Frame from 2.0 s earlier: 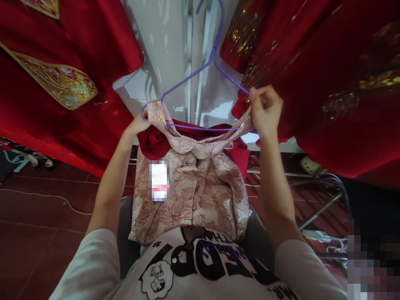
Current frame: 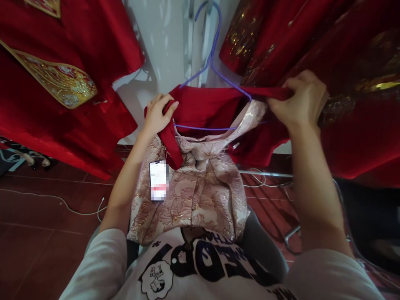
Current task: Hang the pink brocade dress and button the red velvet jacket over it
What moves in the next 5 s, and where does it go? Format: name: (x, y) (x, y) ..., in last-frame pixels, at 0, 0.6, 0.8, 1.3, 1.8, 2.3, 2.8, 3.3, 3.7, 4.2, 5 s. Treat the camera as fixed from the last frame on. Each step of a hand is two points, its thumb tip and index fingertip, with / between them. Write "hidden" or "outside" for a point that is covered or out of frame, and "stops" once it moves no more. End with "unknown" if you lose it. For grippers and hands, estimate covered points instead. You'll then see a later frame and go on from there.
purple clothes hanger: (209, 85) (209, 66) stops
left hand: (181, 104)/(176, 107) (182, 106)/(177, 109) (179, 104)/(174, 105) (199, 106)/(198, 109) (197, 126)/(191, 118) (191, 132)/(196, 129) (194, 132)/(197, 130) (198, 132)/(198, 132) (196, 131)/(198, 133) (194, 132)/(203, 128) (175, 139)/(182, 136)
right hand: (267, 97)/(278, 98) (207, 105)/(212, 111) (200, 106)/(202, 111) (202, 109)/(208, 122) (210, 119)/(202, 119) (201, 126)/(202, 121) (204, 125)/(202, 121) (200, 131)/(200, 122) (200, 131)/(199, 122) (199, 141)/(199, 115) (235, 132)/(247, 120)

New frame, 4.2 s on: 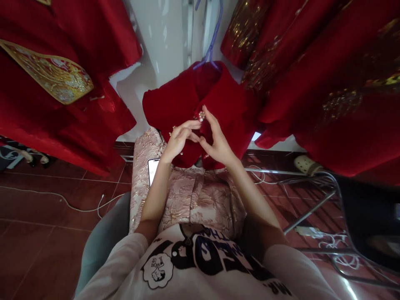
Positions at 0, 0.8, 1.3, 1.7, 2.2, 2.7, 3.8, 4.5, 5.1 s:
left hand: (193, 128)/(202, 125) (173, 135)/(180, 133) (173, 135)/(179, 131) (176, 134)/(178, 129) (178, 133)/(180, 128) (176, 131)/(176, 130) (171, 157)/(181, 152) (176, 159)/(180, 155) (173, 157)/(178, 150)
right hand: (197, 138)/(197, 110) (235, 128)/(247, 116) (184, 140)/(182, 133) (183, 130)/(179, 127) (183, 130)/(180, 127) (183, 131)/(180, 127) (193, 159)/(193, 157) (197, 157)/(200, 154) (195, 159)/(199, 156)

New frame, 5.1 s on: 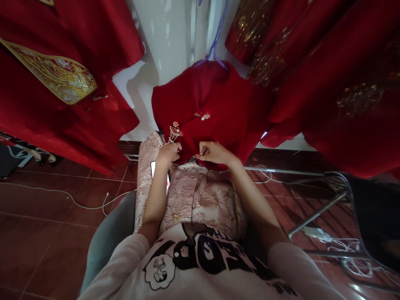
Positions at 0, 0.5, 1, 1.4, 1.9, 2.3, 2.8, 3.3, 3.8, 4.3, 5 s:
left hand: (176, 157)/(181, 150) (175, 152)/(179, 150) (178, 148)/(182, 150) (179, 151)/(181, 149) (175, 150)/(178, 150) (179, 156)/(181, 147) (188, 146)/(187, 144) (194, 147)/(189, 144) (178, 127)/(179, 127) (176, 130)/(176, 129) (175, 125)/(177, 127)
right hand: (199, 158)/(202, 155) (200, 157)/(203, 154) (186, 152)/(183, 153) (185, 153)/(179, 151) (185, 155)/(179, 152) (200, 141)/(194, 139) (202, 138)/(196, 138) (202, 139)/(196, 138) (201, 140)/(196, 139) stops

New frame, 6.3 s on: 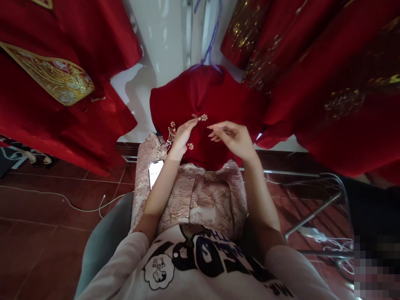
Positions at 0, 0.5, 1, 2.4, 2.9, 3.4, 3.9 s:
pink brocade dress: (193, 193) (193, 193) (193, 193) (193, 193) (193, 193) (196, 181) (195, 182)
red velvet jacket: (204, 115) (204, 115) (205, 115) (205, 115) (205, 107) (208, 100) (207, 102)
left hand: (197, 121)/(200, 118) (198, 118)/(205, 114) (198, 116)/(199, 118) (197, 120)/(200, 119) (189, 117)/(179, 106) (175, 107)/(175, 111) (167, 86)/(167, 97)
right hand: (213, 129)/(207, 129) (213, 129)/(208, 129) (212, 130)/(208, 130) (212, 124)/(206, 119) (204, 113)/(229, 102) (233, 104)/(246, 105) unknown

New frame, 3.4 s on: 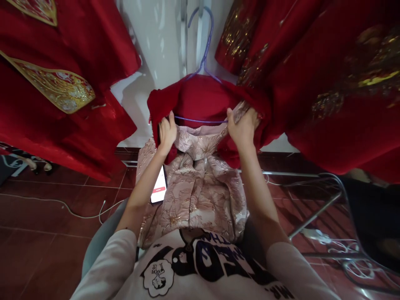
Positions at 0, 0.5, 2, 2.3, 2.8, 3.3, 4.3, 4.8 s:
red velvet jacket: (204, 104) (203, 107) (194, 132) stops
left hand: (173, 112)/(173, 116) (164, 93)/(165, 103) (162, 128)/(161, 132) (182, 129)/(181, 133) (178, 130)/(178, 134) (179, 131)/(178, 135) (179, 133)/(179, 137) (178, 124)/(178, 130)

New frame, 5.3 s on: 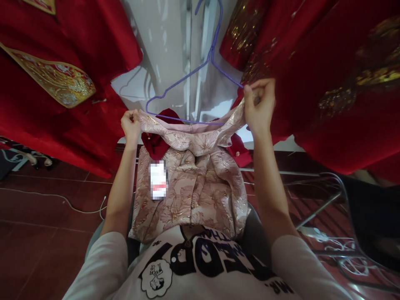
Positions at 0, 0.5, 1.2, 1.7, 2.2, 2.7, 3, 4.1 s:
red velvet jacket: (159, 143) (159, 143) (194, 130) (179, 119) (182, 115) (190, 111) (196, 104) (202, 109)
purple clothes hanger: (208, 83) (208, 81) (207, 80) (207, 82) (206, 83) (205, 80) (206, 78) (205, 68)
left hand: (135, 108)/(137, 114) (169, 81)/(165, 87) (153, 128)/(149, 121) (161, 71)/(152, 81) (170, 72)/(160, 84) (171, 90)/(161, 96) (171, 92)/(161, 93) (170, 97)/(162, 100)
right hand: (245, 84)/(246, 83) (248, 87)/(249, 86) (245, 87)/(245, 83) (244, 91)/(249, 88) (215, 109)/(224, 108) unknown

